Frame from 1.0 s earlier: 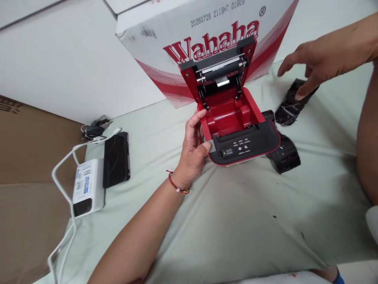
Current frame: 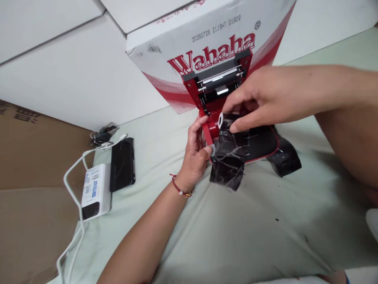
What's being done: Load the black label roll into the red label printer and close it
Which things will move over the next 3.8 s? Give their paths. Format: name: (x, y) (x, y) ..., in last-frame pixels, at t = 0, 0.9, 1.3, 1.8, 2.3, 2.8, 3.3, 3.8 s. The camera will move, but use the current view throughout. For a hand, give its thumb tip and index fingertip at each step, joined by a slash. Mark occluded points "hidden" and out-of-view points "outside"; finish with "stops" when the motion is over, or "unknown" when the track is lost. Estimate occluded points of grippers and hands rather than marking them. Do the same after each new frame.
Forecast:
black label roll with crumpled tail: (233, 128) (236, 137) (234, 135) (300, 134) stops
left hand: (215, 147)/(207, 118) (241, 180)/(243, 140) (241, 171)/(255, 163) (243, 177)/(255, 172) (200, 146)/(214, 128) (208, 142)/(217, 133) (213, 151)/(197, 112) (218, 148)/(193, 106)
right hand: (226, 128)/(225, 125) (231, 128)/(230, 132) (237, 32)/(206, 38) unknown

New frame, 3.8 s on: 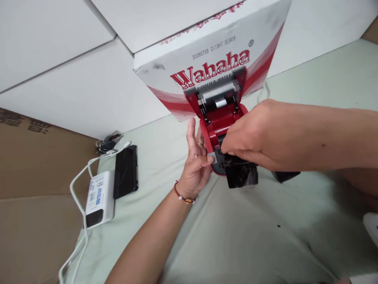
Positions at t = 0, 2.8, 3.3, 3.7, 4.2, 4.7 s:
black label roll with long tail: (286, 175) (229, 135) (231, 140) (233, 144) stops
left hand: (218, 155)/(194, 115) (214, 157)/(205, 123) (215, 156)/(206, 122) (216, 157)/(207, 123) (216, 158)/(195, 119) (195, 146)/(208, 133)
right hand: (237, 148)/(250, 155) (223, 134)/(218, 138) unknown

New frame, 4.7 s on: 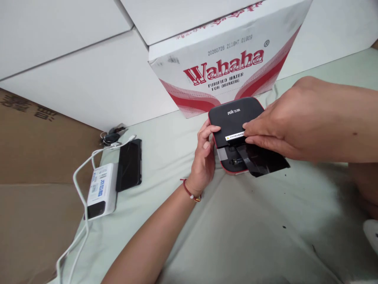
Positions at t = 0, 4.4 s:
red and black label printer: (241, 134) (242, 126)
left hand: (205, 142)/(218, 130) (219, 151)/(216, 123)
right hand: (251, 138)/(268, 145) (250, 129)/(239, 122)

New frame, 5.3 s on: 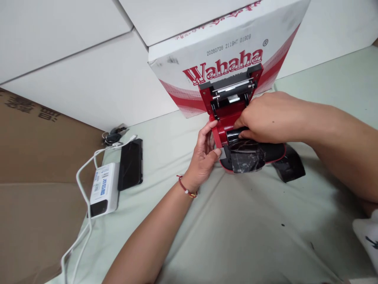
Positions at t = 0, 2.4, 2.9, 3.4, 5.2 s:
red and black label printer: (241, 126) (243, 134) (242, 134) (240, 134) (240, 129)
black label roll with crumpled tail: (241, 140) (250, 155) (250, 155) (250, 155) (280, 115)
left hand: (220, 150)/(217, 122) (213, 152)/(224, 134) (219, 148)/(218, 128) (220, 153)/(198, 112) (217, 154)/(216, 125)
right hand: (242, 132)/(243, 130) (260, 137)/(273, 141) (258, 131)/(276, 139) unknown

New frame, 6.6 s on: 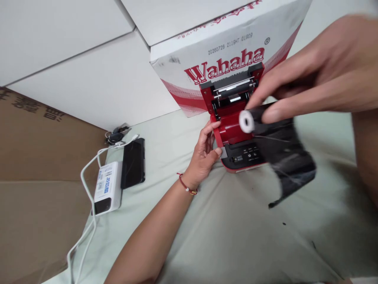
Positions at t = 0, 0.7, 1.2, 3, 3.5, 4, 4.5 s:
red and black label printer: (239, 128) (242, 126) (243, 126) (245, 135) (242, 133) (246, 135) (244, 130)
black label roll with long tail: (267, 126) (243, 137) (243, 138) (248, 145) stops
left hand: (220, 152)/(219, 124) (221, 152)/(219, 123) (221, 153)/(220, 124) (219, 155)/(220, 131) (223, 154)/(210, 115) (224, 154)/(207, 114) (222, 153)/(213, 117)
right hand: (246, 118)/(244, 110) (234, 133)/(235, 132) (244, 132)/(241, 132) (248, 125)/(276, 129) (227, 157)/(247, 156) unknown

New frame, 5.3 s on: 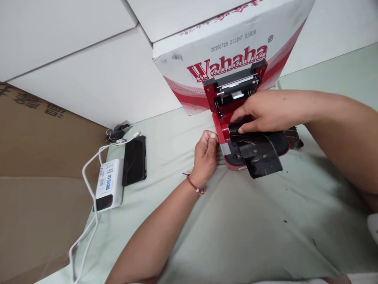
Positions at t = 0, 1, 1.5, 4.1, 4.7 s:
black label roll with long tail: (245, 133) (293, 121) (288, 152) stops
black label roll with crumpled tail: (294, 139) (294, 139) hidden (244, 129) hidden
left hand: (214, 130)/(215, 144) (219, 130)/(215, 141) (220, 130)/(215, 141) (218, 135)/(216, 126) (198, 140)/(205, 122)
right hand: (240, 128)/(232, 131) (289, 112)/(278, 109) unknown

